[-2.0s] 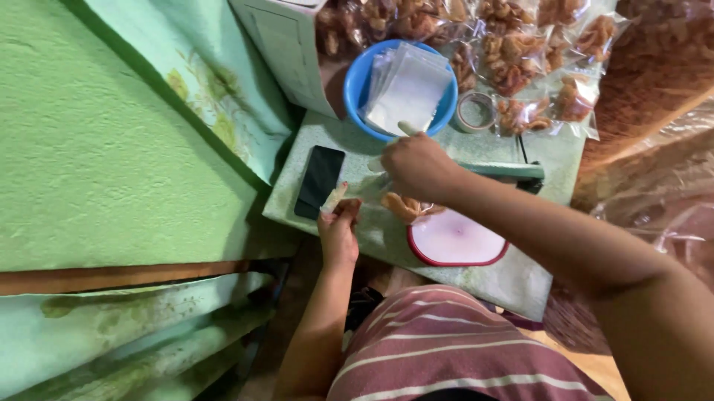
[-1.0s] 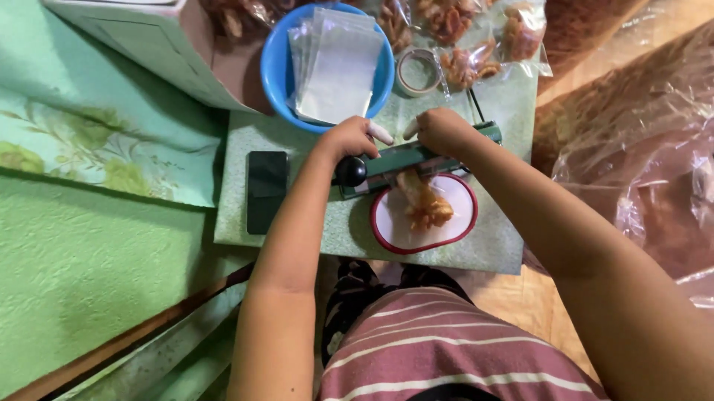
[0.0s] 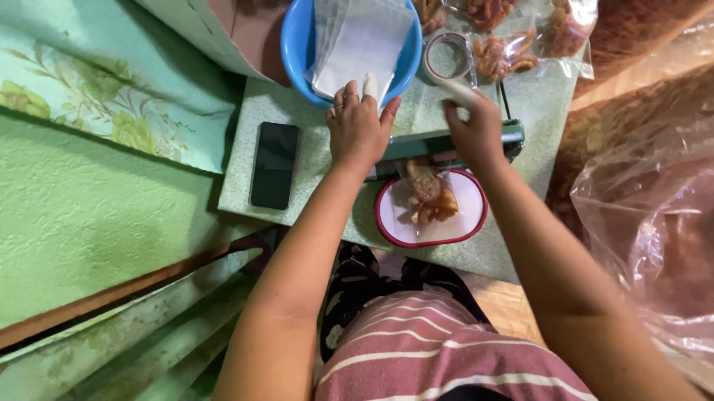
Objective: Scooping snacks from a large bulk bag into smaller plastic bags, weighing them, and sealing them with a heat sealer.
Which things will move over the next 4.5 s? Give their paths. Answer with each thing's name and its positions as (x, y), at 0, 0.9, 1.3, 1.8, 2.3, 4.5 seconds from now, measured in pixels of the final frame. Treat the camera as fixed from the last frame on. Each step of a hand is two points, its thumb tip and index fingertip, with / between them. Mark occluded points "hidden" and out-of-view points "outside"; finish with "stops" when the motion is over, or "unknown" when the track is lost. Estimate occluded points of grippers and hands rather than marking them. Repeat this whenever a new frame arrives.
green heat sealer: (433, 149) (431, 155) (425, 164) (424, 157) stops
small clear snack bag: (431, 195) (429, 196) (428, 202) (460, 203) hidden hidden
small clear snack bag: hidden hidden hidden hidden (357, 54) (527, 255)
left hand: (400, 99)/(370, 107) (398, 96)/(372, 103) (402, 94)/(379, 102) (380, 80)/(363, 89) (355, 99)/(352, 83) (525, 240)/(537, 225)
right hand: (441, 110)/(448, 101) (425, 212)/(437, 167) (432, 219)/(443, 178) (473, 228)/(475, 167) (465, 13)/outside outside

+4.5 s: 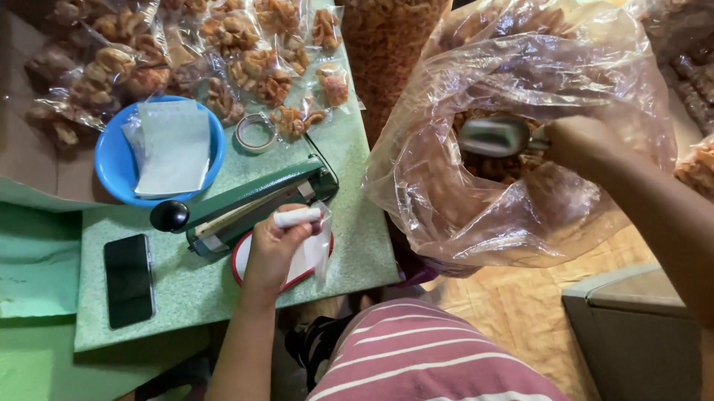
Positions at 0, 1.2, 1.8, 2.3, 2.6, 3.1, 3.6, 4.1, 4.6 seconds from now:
small clear snack bag: (319, 237) (297, 229) (328, 207) (378, 176) (455, 121) (521, 137) (541, 130) (540, 143) (485, 115)
metal scoop: (496, 137) (494, 154) (477, 155) (503, 153) (532, 141) (592, 143) (588, 138) (593, 128) (528, 145)
left hand: (309, 226)/(315, 212) (284, 236)/(275, 210) (319, 217)/(318, 201) (364, 175)/(360, 134) (444, 124)/(443, 100) (509, 124)/(512, 118) (524, 118)/(530, 106) (534, 115)/(551, 81) (498, 61)/outside
right hand: (542, 149)/(542, 152) (530, 147)/(533, 154) (504, 160)/(505, 163) (546, 167)/(541, 167) (569, 166)/(561, 163) (639, 172)/(636, 167) (647, 164)/(670, 167) (696, 132)/(708, 149) (586, 172)/(581, 175)

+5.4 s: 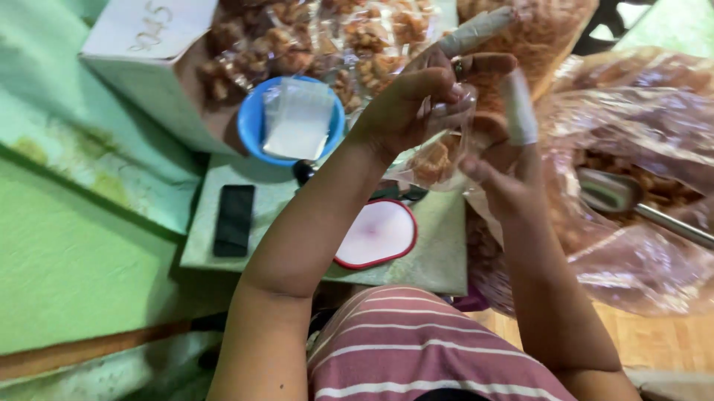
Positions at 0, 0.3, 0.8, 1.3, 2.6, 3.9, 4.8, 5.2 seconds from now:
green heat sealer: (374, 187) (374, 187) (374, 187) (374, 187) (374, 187) (362, 181) stops
small clear snack bag: (437, 150) (362, 168) (372, 189) (361, 217) (307, 210) (369, 213) (363, 201) (362, 210)
left hand: (461, 95)/(504, 38) (356, 88)/(373, 42) (372, 210)/(353, 163) (360, 202)/(350, 181) (258, 217)/(244, 205) (334, 170)/(330, 163) (326, 135)/(309, 150) (328, 134)/(311, 150)
right hand: (466, 164)/(491, 98) (368, 207)/(377, 144) (366, 208)/(368, 202) (380, 205)/(380, 184) (279, 187)/(276, 178) (361, 163)/(369, 164) (360, 211)/(367, 183) (362, 213)/(360, 188)

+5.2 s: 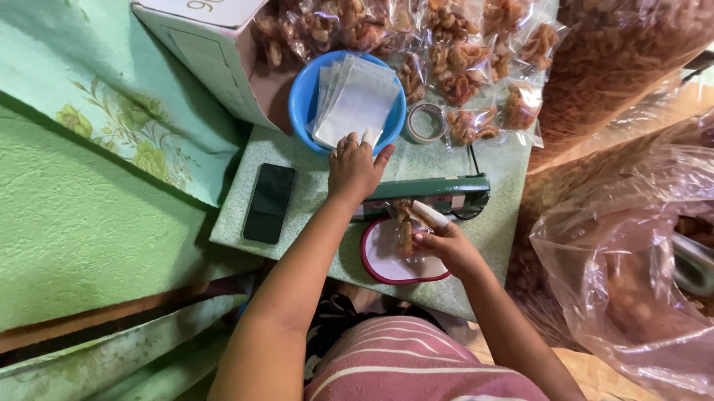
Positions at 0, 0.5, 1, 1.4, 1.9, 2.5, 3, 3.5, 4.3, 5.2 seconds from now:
small clear snack bag: (412, 232) (413, 256) (446, 11) hidden hidden hidden hidden hidden hidden hidden
small clear snack bag: hidden hidden hidden (355, 115) (384, 114) (547, 261) (580, 280) (531, 283) (518, 288) (664, 274)
metal scoop: (692, 263) (692, 263) (692, 263) (692, 263) (692, 263) (692, 263) (692, 263) (704, 268) (682, 280) outside
left hand: (393, 146)/(367, 154) (402, 137)/(381, 146) (348, 149)/(349, 138) (342, 159)/(345, 164) (395, 115)/(395, 95) (530, 280)/(520, 269) (555, 300)/(562, 276) (517, 281)/(527, 262) (510, 293)/(534, 265) (644, 279)/(703, 246)
right hand: (411, 236)/(413, 206) (428, 262)/(421, 230) (451, 82)/(479, 34) (448, 184)/(458, 156) (470, 229)/(478, 198) (541, 265)/(564, 241) (635, 296)/(655, 291) outside outside outside

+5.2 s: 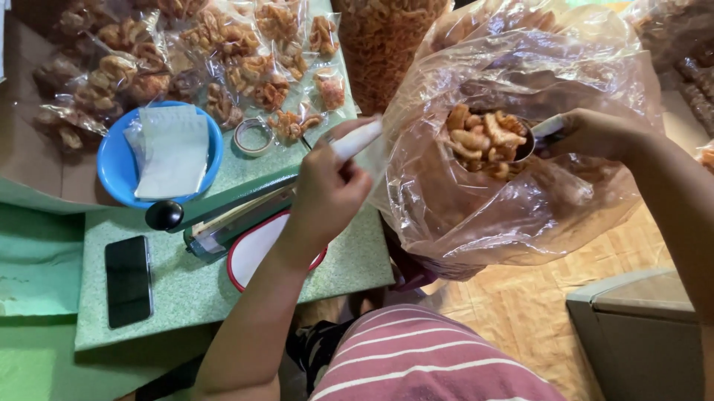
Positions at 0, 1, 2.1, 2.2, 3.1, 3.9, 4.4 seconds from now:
small clear snack bag: (374, 162) (506, 142) (515, 147) (513, 148) (495, 147) (497, 138) (518, 138)
metal scoop: (504, 136) (578, 141) (558, 169) (560, 161) (586, 135) (557, 143) (559, 131)
left hand: (367, 173)/(379, 126) (499, 142)/(505, 135) (496, 137)/(519, 136) (497, 138)/(508, 145) (509, 136)/(523, 115) (480, 127)/(502, 110) (495, 125)/(529, 94)
right hand: (545, 158)/(540, 157) (630, 170)/(635, 173) (622, 192)/(607, 180) (623, 187)/(609, 176) (650, 169)/(642, 162) (615, 171)/(610, 164) (616, 143)/(645, 156)

